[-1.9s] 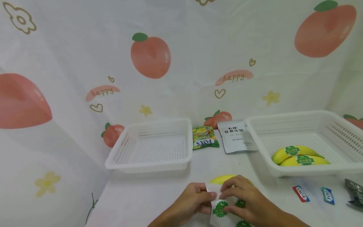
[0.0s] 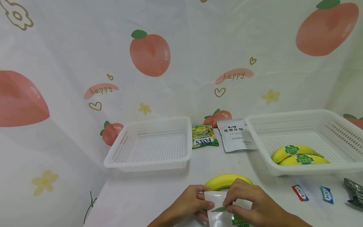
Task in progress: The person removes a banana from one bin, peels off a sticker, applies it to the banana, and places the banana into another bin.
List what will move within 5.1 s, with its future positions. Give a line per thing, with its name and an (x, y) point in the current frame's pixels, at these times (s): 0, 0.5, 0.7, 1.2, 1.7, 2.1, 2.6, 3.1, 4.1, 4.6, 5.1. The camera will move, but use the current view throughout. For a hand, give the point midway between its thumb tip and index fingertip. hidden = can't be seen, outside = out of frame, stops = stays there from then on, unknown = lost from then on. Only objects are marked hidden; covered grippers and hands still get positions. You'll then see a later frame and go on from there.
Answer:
green round sticker: (219, 209) (222, 201) (223, 197) (231, 188) (232, 182) (230, 181) stops
left hand: (214, 203) (211, 208) (210, 208) (209, 205) (212, 187) (221, 181) stops
right hand: (225, 210) (226, 200) (227, 195) (231, 183) (231, 177) (229, 175) (228, 176) (226, 177) (226, 177) (225, 180) (225, 182)

